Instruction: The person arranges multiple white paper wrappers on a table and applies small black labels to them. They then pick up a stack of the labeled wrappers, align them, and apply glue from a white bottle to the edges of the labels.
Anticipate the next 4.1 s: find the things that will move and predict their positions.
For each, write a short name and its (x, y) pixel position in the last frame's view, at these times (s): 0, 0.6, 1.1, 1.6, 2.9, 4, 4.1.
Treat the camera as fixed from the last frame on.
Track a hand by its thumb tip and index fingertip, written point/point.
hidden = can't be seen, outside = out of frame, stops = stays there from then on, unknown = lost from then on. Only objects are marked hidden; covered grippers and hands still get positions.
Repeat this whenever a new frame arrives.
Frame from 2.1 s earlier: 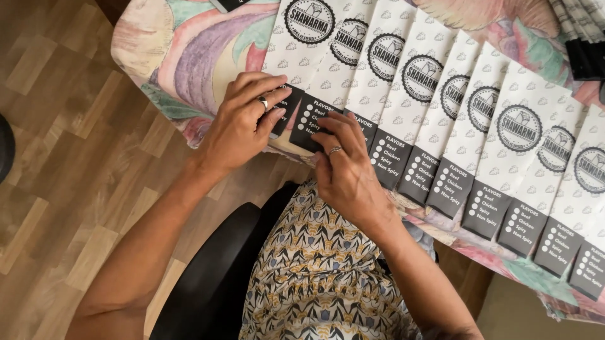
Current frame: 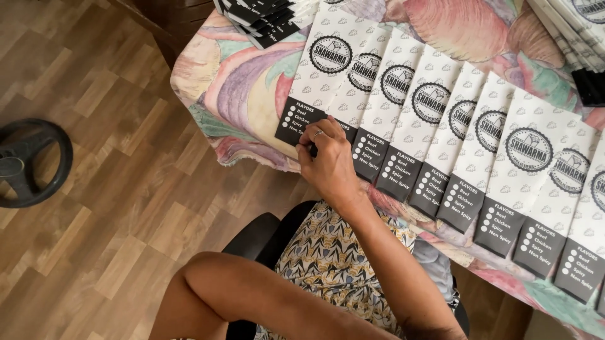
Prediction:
left hand: (397, 26)/(395, 21) (311, 75)/(310, 70) unknown
right hand: (299, 147)/(305, 146) (298, 149)/(295, 141) (329, 161)/(324, 145) outside outside outside outside

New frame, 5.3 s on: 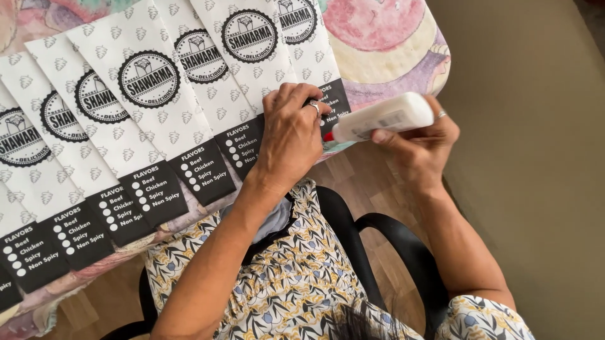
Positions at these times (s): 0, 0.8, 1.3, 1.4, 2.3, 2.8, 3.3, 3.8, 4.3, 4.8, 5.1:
white glue bottle with red tip: (382, 118) (366, 116) (353, 123) (363, 120) (332, 128) (335, 130) (367, 115) (300, 140) (305, 139) (321, 133) (291, 143)
left hand: (313, 119)/(325, 115) (291, 156)/(287, 139) (286, 166)/(283, 139) (286, 165)/(284, 138) (270, 140)/(284, 139) (273, 138)/(287, 138) (272, 137)/(263, 127) (256, 183)/(249, 161) (253, 182)/(249, 160) (252, 167)/(248, 160) (239, 164)/(247, 162)
right hand: (366, 135)/(392, 115) (356, 134)/(378, 112) (334, 143)/(360, 123) (351, 140)/(373, 121) (321, 147)/(345, 127) (321, 148)/(344, 124) (361, 136)/(388, 113) (297, 161)/(315, 134) (298, 159)/(319, 135) (309, 154)/(335, 129) (287, 163)/(306, 138)

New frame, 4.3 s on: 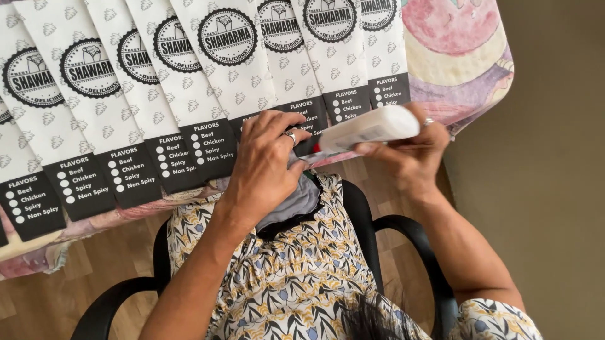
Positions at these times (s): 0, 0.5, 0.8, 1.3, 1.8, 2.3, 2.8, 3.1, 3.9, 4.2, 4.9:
white glue bottle with red tip: (368, 129) (385, 127) (352, 131) (352, 131) (392, 116) (325, 134) (332, 133) (312, 139) (336, 132) (305, 140) (301, 136)
left hand: (301, 163)/(304, 141) (303, 148)/(303, 140) (293, 143)/(302, 142) (288, 143)/(304, 143) (289, 137)/(304, 128) (264, 175)/(264, 156) (262, 175)/(261, 155) (265, 174)/(262, 156) (245, 158)/(259, 157) (246, 157)/(261, 157) (228, 172)/(226, 162)
right hand: (356, 148)/(382, 128) (369, 144)/(399, 125) (343, 150)/(368, 129) (342, 151)/(366, 127) (387, 135)/(414, 118) (323, 154)/(342, 131) (327, 153)/(347, 129) (296, 166)/(313, 138) (328, 153)/(349, 128) (299, 161)/(317, 135) (293, 158)/(313, 132)

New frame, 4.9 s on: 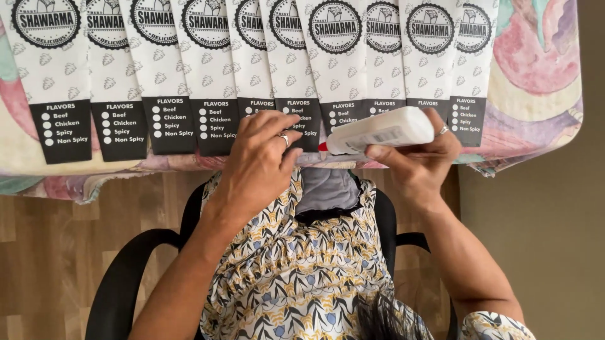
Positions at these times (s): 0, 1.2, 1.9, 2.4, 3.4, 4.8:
white glue bottle with red tip: (380, 132) (376, 134) (376, 141) (400, 148) (296, 148) (334, 151)
left hand: (297, 150)/(297, 141) (292, 157)/(294, 144) (276, 150)/(296, 148) (288, 145)/(304, 147) (254, 169)/(255, 155) (241, 155)/(256, 156)
right hand: (366, 151)/(393, 132) (364, 153)/(387, 134) (366, 157)/(389, 139) (391, 163)/(419, 143) (292, 162)/(310, 138) (328, 164)/(348, 143)

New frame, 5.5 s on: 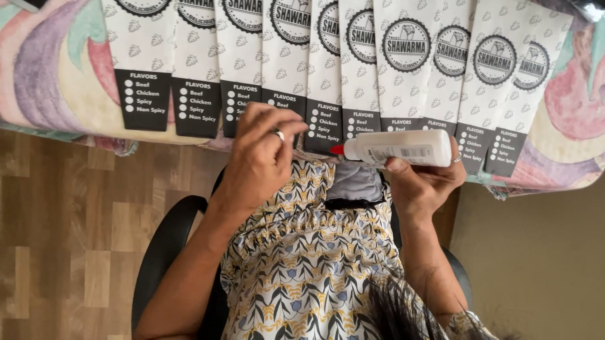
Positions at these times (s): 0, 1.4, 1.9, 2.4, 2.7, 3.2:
white glue bottle with red tip: (396, 149) (351, 134) (338, 137) (338, 136) (351, 127) (286, 123)
left hand: (292, 132)/(304, 133) (269, 142)/(271, 130) (257, 137)/(271, 132) (253, 134)/(271, 134) (223, 117)/(241, 113) (230, 149)/(237, 125)
right hand: (389, 159)/(416, 143) (342, 151)/(365, 129) (333, 153)/(352, 131) (330, 149)/(352, 128) (343, 144)/(370, 120) (282, 140)/(296, 113)

